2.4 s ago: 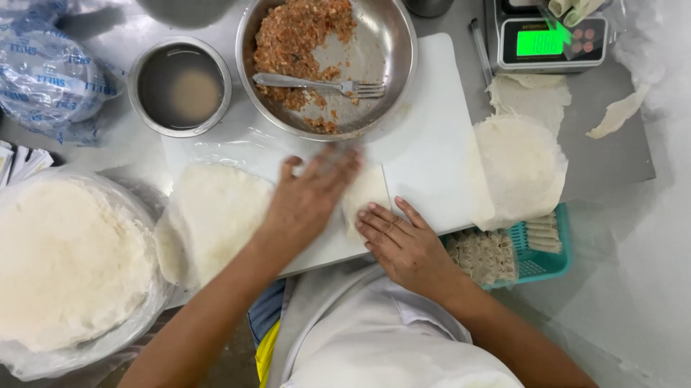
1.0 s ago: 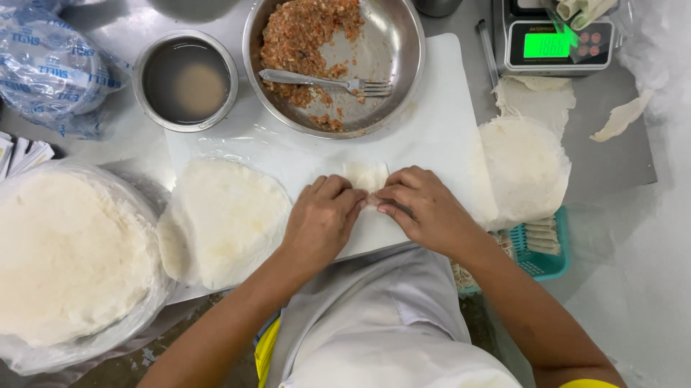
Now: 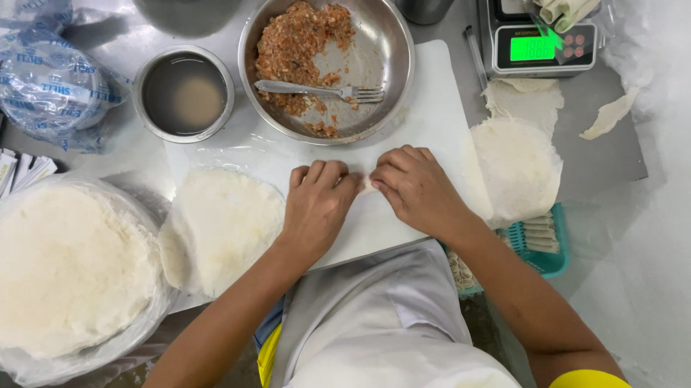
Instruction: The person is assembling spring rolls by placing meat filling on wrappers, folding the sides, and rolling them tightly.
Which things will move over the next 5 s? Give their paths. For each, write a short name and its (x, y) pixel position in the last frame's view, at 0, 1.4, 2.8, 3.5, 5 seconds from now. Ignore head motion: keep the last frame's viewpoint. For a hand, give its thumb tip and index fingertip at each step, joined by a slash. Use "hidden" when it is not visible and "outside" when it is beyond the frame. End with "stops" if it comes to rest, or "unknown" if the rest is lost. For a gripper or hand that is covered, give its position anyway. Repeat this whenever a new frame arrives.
spring roll: (367, 184) (369, 218) outside hidden hidden
thin wrapper / spring roll: (516, 168) (516, 168) (516, 168) (533, 152) (397, 207)
left hand: (359, 184)/(355, 180) (354, 214)/(350, 211) (350, 208)/(356, 192) (348, 211)/(361, 200) (413, 264)/(414, 259)
right hand: (377, 184)/(376, 183) (385, 212)/(381, 208) outside (494, 181)/(494, 180) (434, 243)/(427, 243)

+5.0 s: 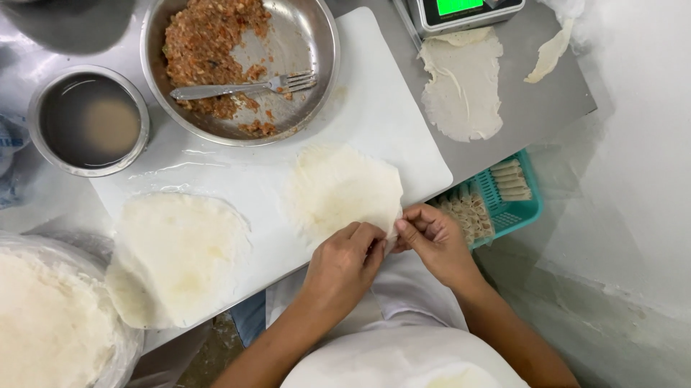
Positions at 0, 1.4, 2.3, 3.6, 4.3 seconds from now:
left hand: (380, 246)/(380, 242) (374, 240)/(374, 240) (368, 237)/(370, 243) (381, 241)/(377, 235) (377, 238)/(370, 221)
right hand: (397, 221)/(392, 222) (389, 231)/(383, 235) (389, 241)/(392, 239) (381, 238)/(386, 243) (387, 228)/(383, 226)

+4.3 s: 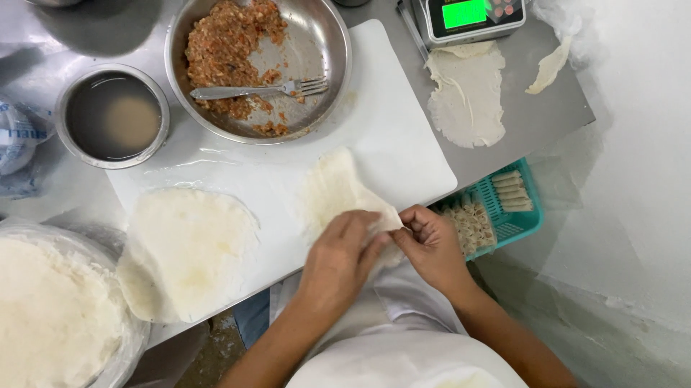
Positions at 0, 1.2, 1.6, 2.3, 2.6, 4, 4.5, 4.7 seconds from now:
thin wrapper / spring roll: (345, 196) (365, 209) (366, 232) (313, 188) (262, 180) (314, 187) stops
thin round wrapper: hidden hidden hidden (404, 183) (433, 149) (423, 154) stops
metal fork: (261, 89) (261, 89) (261, 89) (261, 89) (261, 89) (260, 90) (232, 37) (216, 7)
left hand: (383, 236)/(377, 219) (353, 214)/(358, 213) (324, 196)/(329, 188) (280, 192)/(282, 180) (222, 169)/(226, 184) (246, 123)/(264, 121) (241, 70)/(236, 77) (187, 64)/(199, 25)
right hand: (392, 229)/(388, 227) (382, 207)/(386, 201) (404, 195)/(394, 194) (432, 163)/(429, 170) (467, 126)/(467, 125) (313, 225)/(296, 213) (313, 239)/(322, 173) (315, 238)/(322, 170)

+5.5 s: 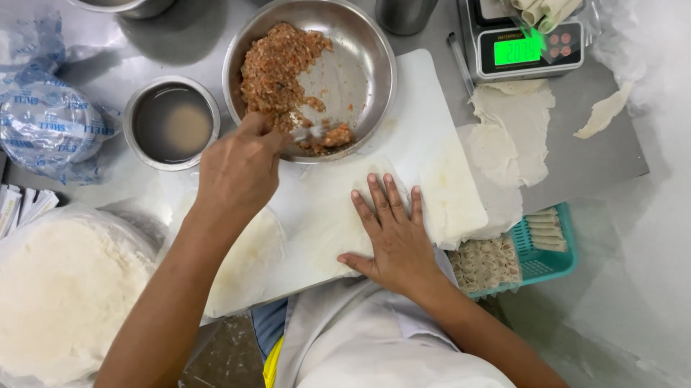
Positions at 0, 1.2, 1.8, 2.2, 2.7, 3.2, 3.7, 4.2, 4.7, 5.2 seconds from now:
thin wrapper / spring roll: (340, 213) (349, 212) (351, 210) (348, 205) (344, 198) (343, 191) (341, 193) (335, 194) (337, 194) (342, 211)
metal fork: (296, 134) (315, 251) (295, 128) stops
portion of meat filling: (335, 136) (364, 239) (360, 240) (361, 231) hidden hidden hidden hidden hidden hidden
left hand: (273, 149)/(287, 146) (268, 281)/(297, 255) (308, 232)/(318, 226) (319, 234)/(321, 233) (341, 233)/(346, 224) (325, 226)/(333, 220) (336, 229)/(347, 222) (334, 226)/(341, 222) (301, 192)/(317, 182) (151, 172)/(178, 132)
right hand: (337, 259)/(354, 192) (369, 261)/(379, 202) (399, 249)/(391, 241) (380, 242)/(382, 232) (353, 231)/(350, 224) (352, 225)/(337, 215) (367, 218)/(362, 214) (351, 225)/(347, 224) (344, 231)/(331, 217) (357, 238)/(343, 237)

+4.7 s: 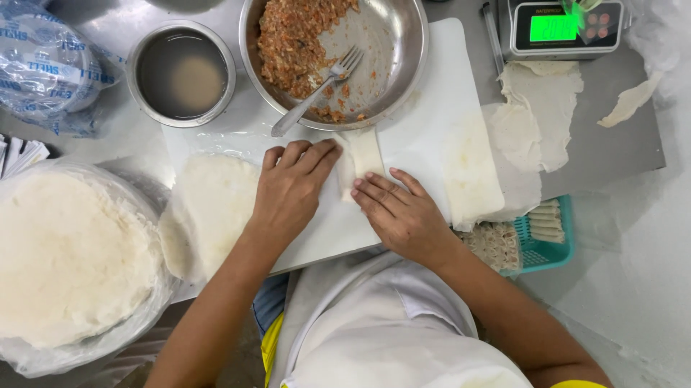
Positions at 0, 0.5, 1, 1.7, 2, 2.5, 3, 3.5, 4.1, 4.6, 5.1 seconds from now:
thin wrapper / spring roll: (360, 165) (365, 182) (366, 191) (367, 190) (370, 190) (364, 191) (362, 188) (364, 179) (369, 176) (367, 177) (362, 160)
left hand: (319, 162)/(336, 152) (158, 128)/(190, 87) (202, 163)/(240, 143) (316, 176)/(342, 151) (337, 170)/(367, 149) (356, 222)/(366, 194) (358, 205)/(361, 200) (371, 201)/(370, 198) (366, 179)/(365, 175) (355, 185)/(354, 177) (342, 159)/(346, 157)
right hand: (362, 205)/(350, 190) (376, 212)/(362, 210) (371, 232)/(358, 222) (368, 234)/(357, 219) (364, 237)/(356, 220) (377, 238)/(373, 210) (375, 206)/(377, 200) (376, 196)/(375, 191) (380, 178)/(379, 181) (378, 185)/(377, 177) (375, 149)/(373, 148)

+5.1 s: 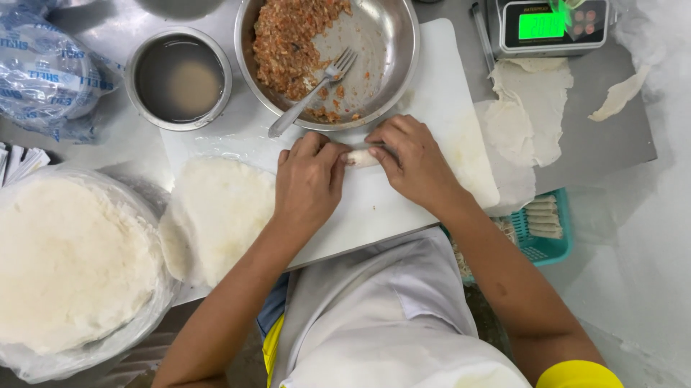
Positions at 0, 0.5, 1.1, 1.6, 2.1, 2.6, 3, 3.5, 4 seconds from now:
thin wrapper / spring roll: (360, 157) (360, 177) (355, 229) (355, 232) (348, 216) (348, 203) (342, 186) (330, 216) (421, 124)
left hand: (340, 157)/(344, 155) (344, 188)/(346, 173) (338, 233)/(337, 224) (340, 242)/(339, 232) (336, 224)/(334, 213) (338, 210)/(334, 196) (339, 194)/(332, 179) (266, 192)/(270, 179) (374, 195)/(381, 178)
right hand: (372, 146)/(370, 145) (370, 183)/(365, 173) (366, 229)/(360, 216) (367, 235)/(361, 222) (361, 217)/(355, 210) (355, 201)/(354, 195) (346, 199)/(343, 192) (339, 224)/(336, 214) (421, 139)/(429, 120)

